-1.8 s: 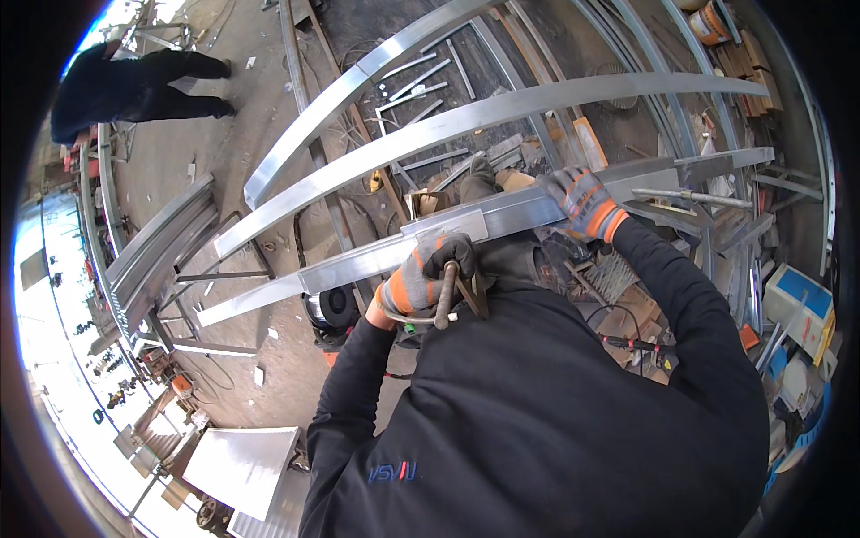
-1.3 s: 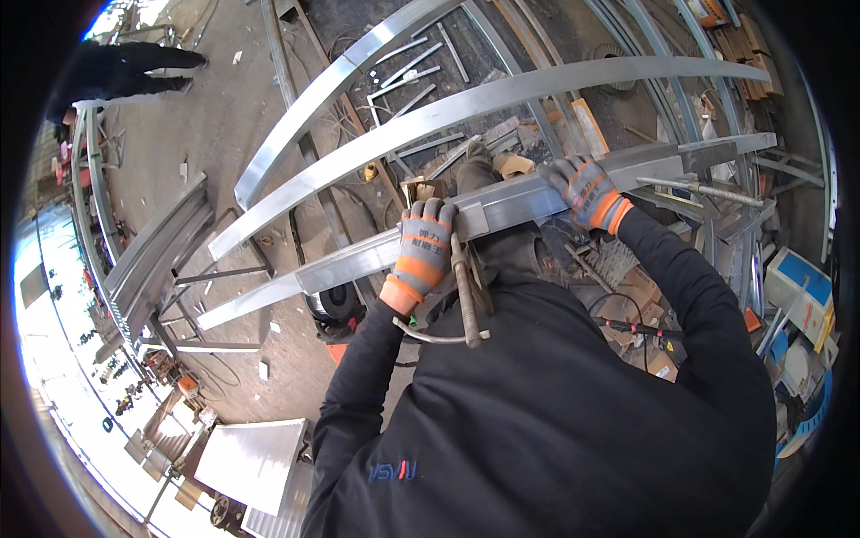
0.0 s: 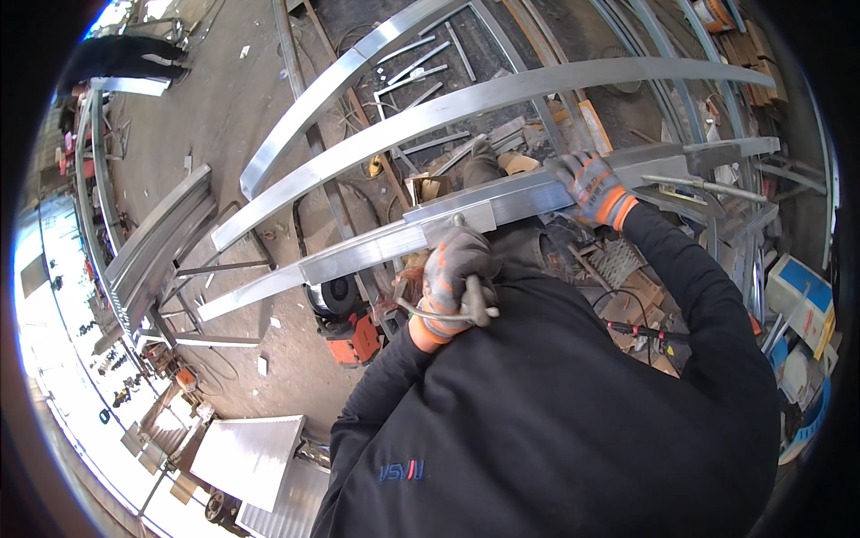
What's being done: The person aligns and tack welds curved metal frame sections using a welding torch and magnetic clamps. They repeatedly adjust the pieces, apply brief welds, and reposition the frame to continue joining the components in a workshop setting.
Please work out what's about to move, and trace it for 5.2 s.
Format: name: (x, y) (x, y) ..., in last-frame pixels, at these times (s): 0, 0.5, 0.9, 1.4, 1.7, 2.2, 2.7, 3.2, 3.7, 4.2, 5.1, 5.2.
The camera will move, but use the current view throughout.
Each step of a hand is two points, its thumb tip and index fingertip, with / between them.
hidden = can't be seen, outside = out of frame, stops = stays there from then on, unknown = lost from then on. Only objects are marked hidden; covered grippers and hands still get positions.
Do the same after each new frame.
large metal C-clamp: (470, 282) (473, 273) (476, 272) (468, 272) (466, 270) (471, 263) (472, 266) (470, 268) (475, 271) (467, 269) (465, 256) (469, 234)
left hand: (493, 281)/(489, 263) (463, 284)/(465, 261) (413, 318)/(454, 268) (442, 303)/(449, 287) (433, 311)/(416, 294) (429, 342)/(447, 311) (472, 363)/(468, 322) (418, 329)/(438, 286) (422, 337)/(398, 246) (439, 310)/(442, 271) (465, 339)/(498, 301) (461, 328)/(502, 274)
right hand: (573, 196)/(549, 159) (572, 192)/(548, 161) (573, 204)/(549, 160) (569, 200)/(545, 159) (571, 200)/(545, 160) (567, 204)/(547, 162) (566, 207)/(547, 161) (565, 206)/(545, 159) (567, 204)/(545, 159) (565, 212)/(547, 160) (568, 204)/(544, 156) (571, 204)/(545, 157)

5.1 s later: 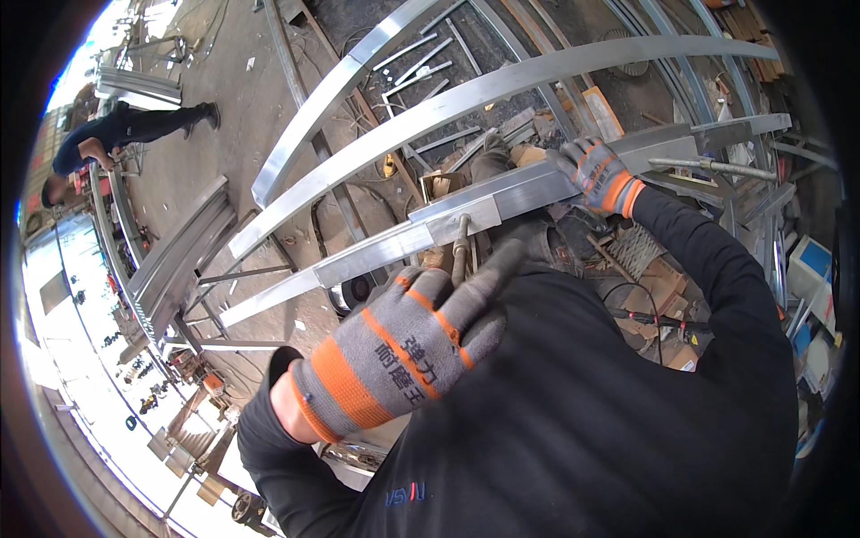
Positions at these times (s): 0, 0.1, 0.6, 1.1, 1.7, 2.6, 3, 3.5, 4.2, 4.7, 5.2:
large metal C-clamp: (464, 253) (465, 231) (464, 259) (460, 266) (463, 264) (470, 258) (459, 267) (479, 287) (494, 309) (491, 312) (493, 320)
short rectangular metal tube: (513, 176) (514, 177) (514, 179) (513, 178) (511, 177) (508, 179) (511, 174) (507, 163) (506, 155) (469, 155) (445, 147)
left hand: (460, 337)/(490, 298) (453, 325)/(491, 270) (407, 325)/(433, 268) (457, 256)/(460, 227) (457, 274)/(451, 232) (442, 265)/(439, 291) (383, 297)/(414, 323) (430, 336)/(450, 334) (460, 341)/(459, 358) (421, 355)/(448, 357) (418, 362)/(447, 366)
right hand: (577, 193)/(549, 146) (580, 194)/(550, 147) (582, 190)/(552, 150) (579, 182)/(551, 150) (580, 185)/(551, 151) (581, 191)/(551, 151) (583, 193)/(554, 151) (577, 189)/(549, 146) (583, 193)/(551, 148) (580, 190)/(553, 149) (558, 243)/(547, 185)

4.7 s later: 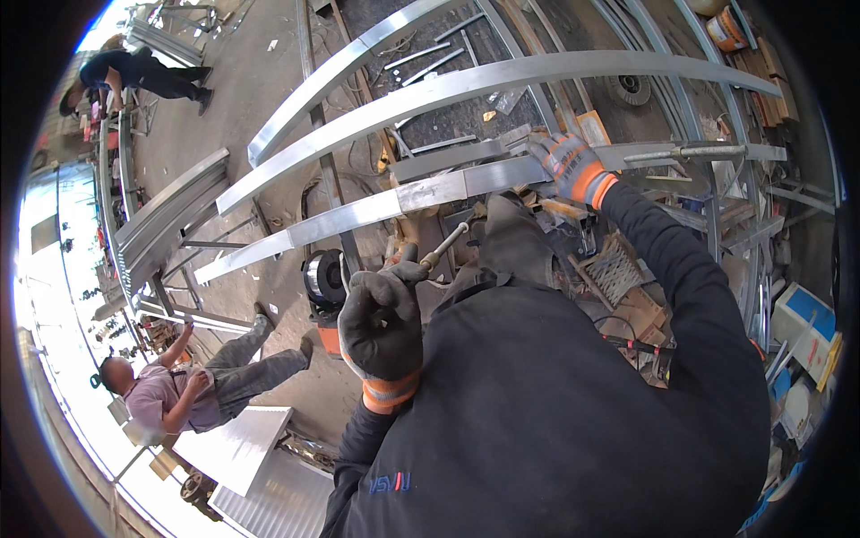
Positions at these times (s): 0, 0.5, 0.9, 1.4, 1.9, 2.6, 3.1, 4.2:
large metal C-clamp: (435, 256) (435, 259) (389, 302) (395, 327) (469, 315) (396, 226) (381, 230) (393, 232)
short rectangular metal tube: (460, 156) (444, 144) stops
left hand: (358, 287)/(386, 296) (353, 290)/(382, 301) (261, 345)/(288, 348) (436, 363)/(381, 314) (480, 323)/(467, 307) (413, 242)/(401, 239) (403, 244)/(390, 242) (408, 238)/(399, 234)
right hand: (554, 185)/(532, 143) (524, 225)/(517, 166) (440, 273)/(432, 268) (423, 336)/(410, 323) (484, 330)/(469, 307) (393, 235)/(389, 204) (377, 239)/(372, 216) (395, 245)/(374, 227)

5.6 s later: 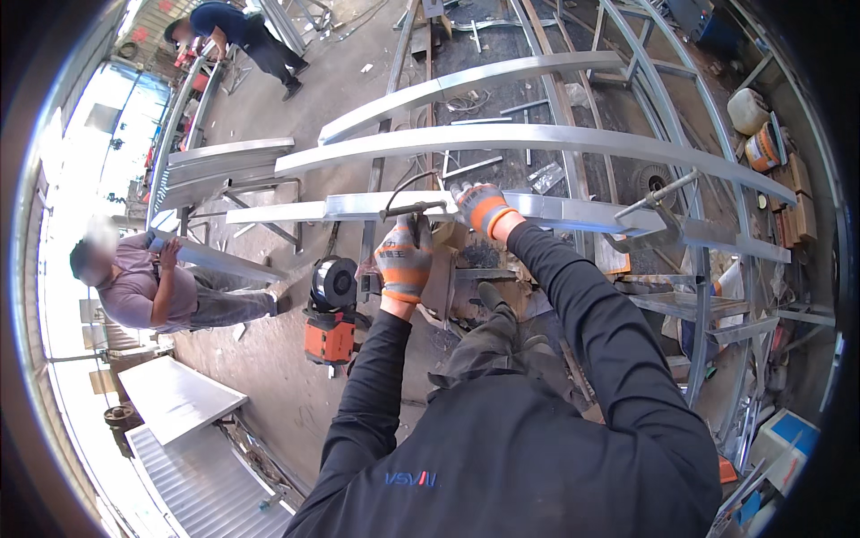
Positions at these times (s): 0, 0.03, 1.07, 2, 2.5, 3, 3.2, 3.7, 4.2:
large metal C-clamp: (419, 213) (421, 214) (425, 227) hidden hidden hidden hidden hidden (398, 208)
short rectangular metal tube: (483, 200) (483, 200) (483, 200) (483, 200) (483, 200) (479, 204) (480, 200) (483, 208) (451, 179)
right hand: (460, 215)/(459, 189) (460, 215)/(458, 189) (524, 289)/(532, 265) (500, 222)/(500, 214) (517, 211)/(521, 203) (511, 205)/(514, 198) (500, 205)/(505, 193) (501, 207)/(500, 202) (509, 235)/(511, 229)

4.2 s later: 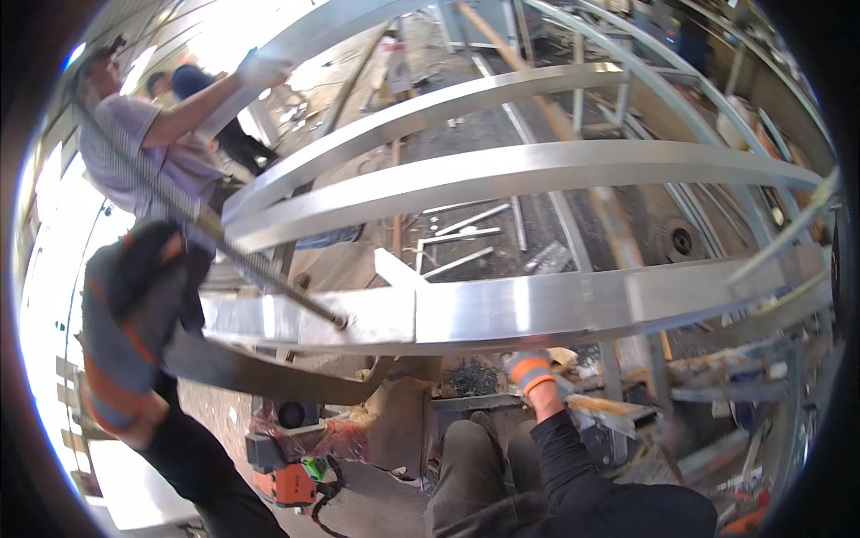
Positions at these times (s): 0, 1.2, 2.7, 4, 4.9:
large metal C-clamp: (235, 330) (346, 308) (295, 283) (352, 375) (356, 375)
short rectangular metal tube: (410, 277) hidden (336, 227) (298, 205) (345, 174)
left hand: (184, 264)/(188, 226) (254, 350)/(238, 303) (237, 299)/(229, 298) (297, 396)/(286, 363) unknown
right hand: (507, 352)/(509, 342) (680, 334)/(675, 242) (566, 343)/(539, 262) (572, 344)/(543, 263) (575, 332)/(546, 278)

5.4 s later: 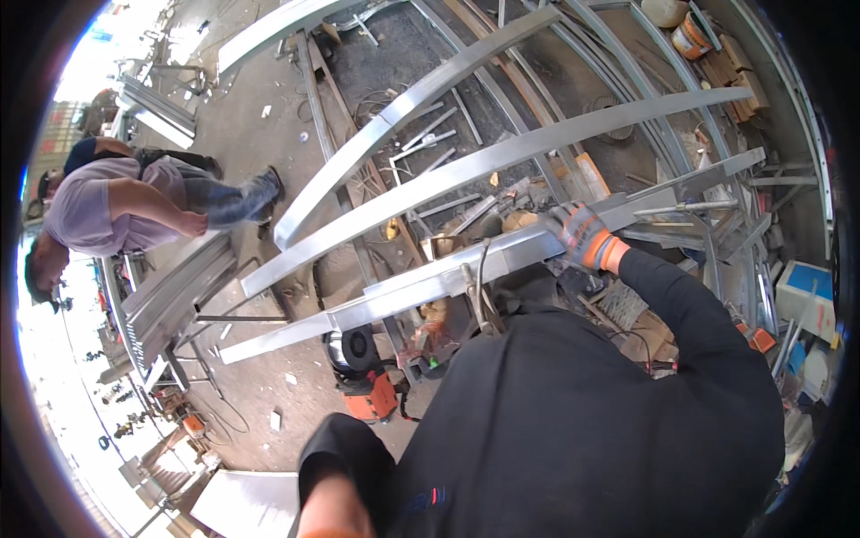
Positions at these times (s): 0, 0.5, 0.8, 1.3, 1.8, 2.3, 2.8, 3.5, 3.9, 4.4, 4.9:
large metal C-clamp: (482, 296) (482, 296) (483, 303) (466, 306) (478, 301) stops
short rectangular metal tube: (494, 245) (500, 244) (501, 244) (497, 246) (495, 244) (501, 242) (502, 240) (523, 233) stops
right hand: (561, 243)/(541, 217) (564, 248)/(545, 216) (565, 250)/(547, 216) (566, 245)/(544, 216) (566, 247)/(546, 216) (564, 240)/(543, 215) (563, 252)/(544, 211) (601, 236)/(582, 200) stops

